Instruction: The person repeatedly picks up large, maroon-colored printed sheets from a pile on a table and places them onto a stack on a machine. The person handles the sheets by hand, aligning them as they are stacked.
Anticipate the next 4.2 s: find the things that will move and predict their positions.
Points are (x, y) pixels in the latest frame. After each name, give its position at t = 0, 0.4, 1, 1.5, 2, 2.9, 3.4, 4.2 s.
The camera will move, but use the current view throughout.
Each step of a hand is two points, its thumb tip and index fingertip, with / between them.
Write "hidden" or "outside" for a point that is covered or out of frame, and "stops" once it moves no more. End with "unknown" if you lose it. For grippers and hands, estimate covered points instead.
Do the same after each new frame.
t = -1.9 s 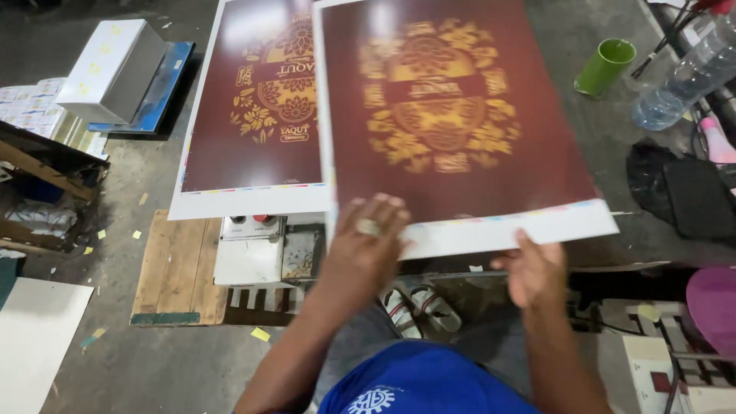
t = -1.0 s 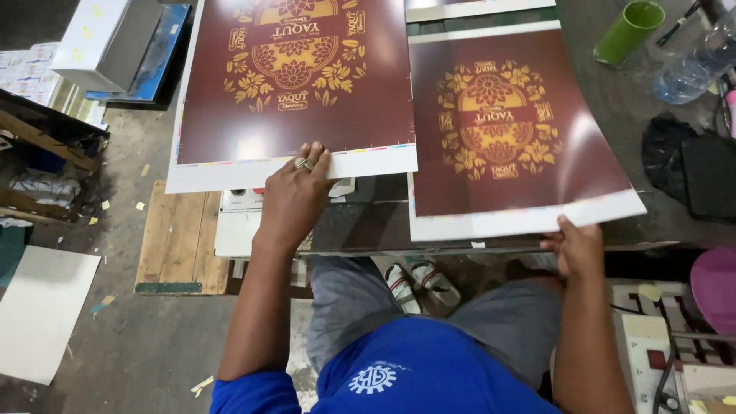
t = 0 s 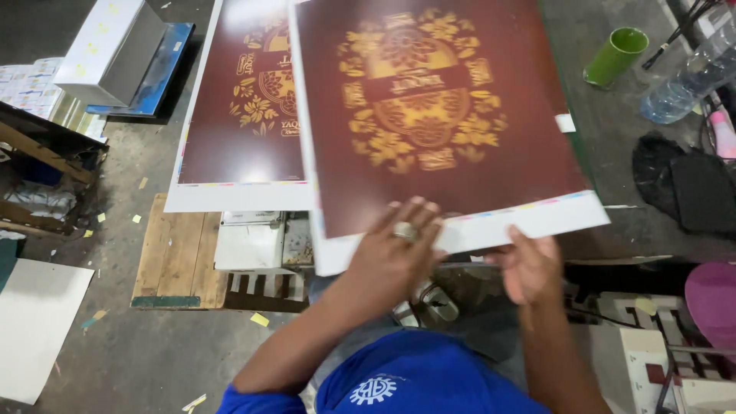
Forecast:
maroon printed sheet: (423, 101) (520, 150) (502, 160) (490, 114) (490, 114) (490, 114) hidden hidden
maroon printed sheet: (262, 80) (301, 72) (295, 76) (271, 72) (387, 99) (510, 181) (499, 142) (538, 87)
maroon printed sheet: hidden hidden hidden (327, 108) (327, 108) (285, 75) (289, 79) (397, 99)
left hand: (438, 252)/(434, 218) (327, 189)/(325, 158) (333, 188)/(322, 163) (277, 145)/(278, 130) (453, 255)/(452, 218) (306, 170)/(307, 161) (306, 187)/(311, 170) (451, 260)/(451, 224)
right hand: (511, 228)/(509, 210) (598, 285)/(599, 276) (569, 267)/(573, 255) (554, 227)/(560, 216) (477, 230)/(468, 211) (585, 296)/(589, 285) (571, 234)/(570, 225) (485, 232)/(475, 214)

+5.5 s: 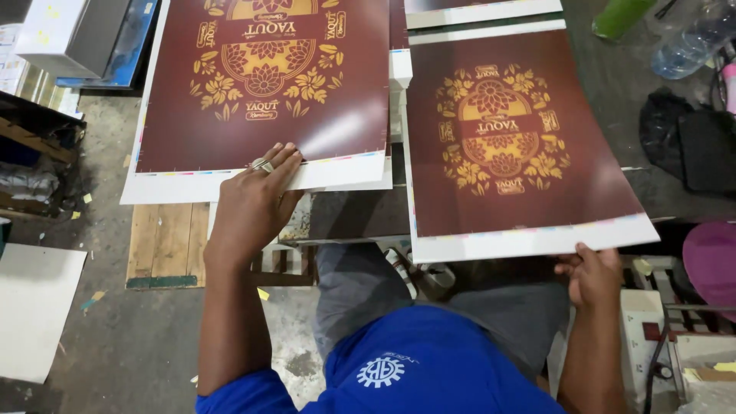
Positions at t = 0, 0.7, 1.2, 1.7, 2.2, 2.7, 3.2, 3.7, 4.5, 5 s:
maroon printed sheet: (506, 136) (513, 73) (513, 73) (513, 73) hidden hidden hidden hidden hidden hidden
maroon printed sheet: (268, 52) (319, 54) (472, 81) (519, 151) (504, 143) (489, 96) (489, 96) hidden hidden hidden
maroon printed sheet: hidden (173, 94) (173, 94) (267, 47) (267, 53) (267, 69) (394, 70) (530, 133) (513, 154) (486, 95)
maroon printed sheet: hidden hidden hidden hidden hidden hidden (216, 16) (216, 16) (283, 15) (282, 29)
left hand: (300, 193)/(298, 156) (372, 197)/(392, 168) (374, 215)/(378, 186) (276, 166)/(286, 144) (285, 170)/(294, 152) (287, 181)/(296, 159) (450, 234)/(454, 189) (329, 123)/(285, 67) (264, 72)/(267, 79) (275, 136)/(279, 128)
right hand: (580, 244)/(582, 230) (513, 203)/(511, 184) (562, 223)/(568, 208) (602, 268)/(606, 256) (586, 252)/(592, 238) (583, 210)/(580, 205) (478, 213)/(473, 189) (605, 264)/(613, 246) (578, 262)/(580, 250) (570, 194)/(566, 189)

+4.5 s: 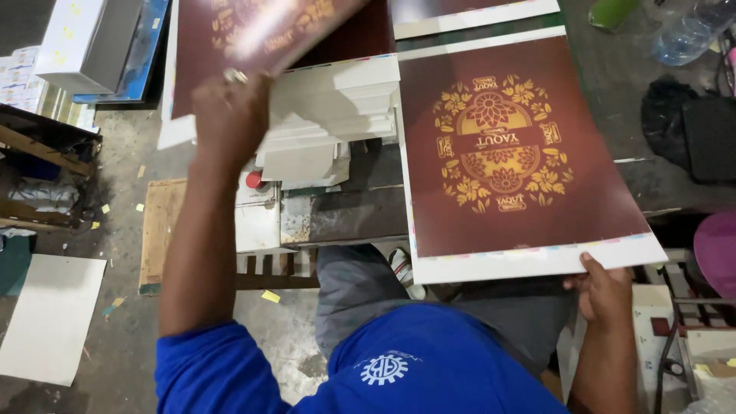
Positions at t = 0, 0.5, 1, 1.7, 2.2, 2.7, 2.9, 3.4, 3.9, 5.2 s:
maroon printed sheet: (506, 147) (477, 90) (477, 90) hidden hidden hidden hidden hidden hidden hidden
maroon printed sheet: (270, 23) (267, 36) (422, 82) (527, 157) (513, 154) (494, 106) (486, 87) (441, 60) (441, 60) hidden
maroon printed sheet: hidden hidden (270, 56) (270, 56) (270, 56) (282, 16) (269, 4) (225, 83) (236, 173) (481, 46)
maroon printed sheet: hidden hidden hidden hidden hidden hidden hidden (123, 62) (123, 62) outside
left hand: (258, 80)/(262, 87) (271, 141)/(274, 134) (445, 223)/(452, 200) (343, 163)/(347, 143) (315, 95)/(274, 50) (295, 91)/(270, 64) (281, 81)/(270, 76) (313, 109)/(309, 105) (385, 261)/(386, 237) (286, 54)/(285, 52)
right hand: (585, 255)/(587, 242) (574, 186)/(570, 182) (470, 214)/(461, 192) (583, 243)/(590, 228) (571, 253)/(576, 239) (544, 196)/(548, 182) (544, 176)/(542, 166) (496, 218)/(500, 198) (430, 227)/(429, 209) (537, 172)/(547, 158)

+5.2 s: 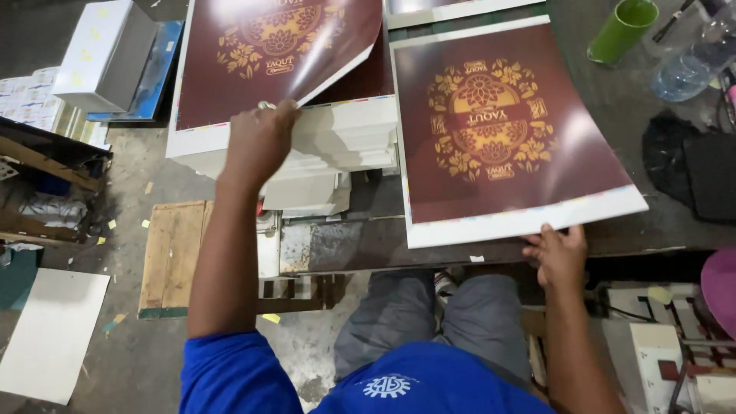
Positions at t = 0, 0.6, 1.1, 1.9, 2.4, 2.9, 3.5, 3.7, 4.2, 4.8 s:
maroon printed sheet: (489, 123) (491, 52) (491, 52) (491, 52) hidden hidden hidden hidden hidden hidden
maroon printed sheet: (279, 34) (321, 40) (426, 88) (511, 160) (494, 97) (510, 47) hidden hidden hidden hidden
maroon printed sheet: hidden (193, 57) (193, 57) (286, 15) (313, 32) (374, 74) (479, 114) (510, 140) (509, 146) (496, 86)
maroon printed sheet: hidden hidden hidden (349, 55) (349, 55) (349, 55) (349, 55) (285, 23) (272, 23) (324, 51)
left hand: (296, 116)/(296, 112) (363, 164)/(362, 146) (375, 172)/(375, 151) (266, 85)/(273, 79) (321, 135)/(319, 133) (421, 234)/(426, 205) (320, 140)/(303, 96) (304, 134)/(287, 96) (264, 78)/(268, 82) (344, 182)/(344, 161)
right hand: (544, 225)/(554, 212) (512, 205)/(514, 189) (537, 223)/(537, 210) (580, 288)/(586, 275) (551, 194)/(555, 184) (478, 221)/(473, 200) (583, 262)/(583, 248) (604, 288)/(604, 275) (576, 275)/(578, 261) (555, 221)/(561, 206)

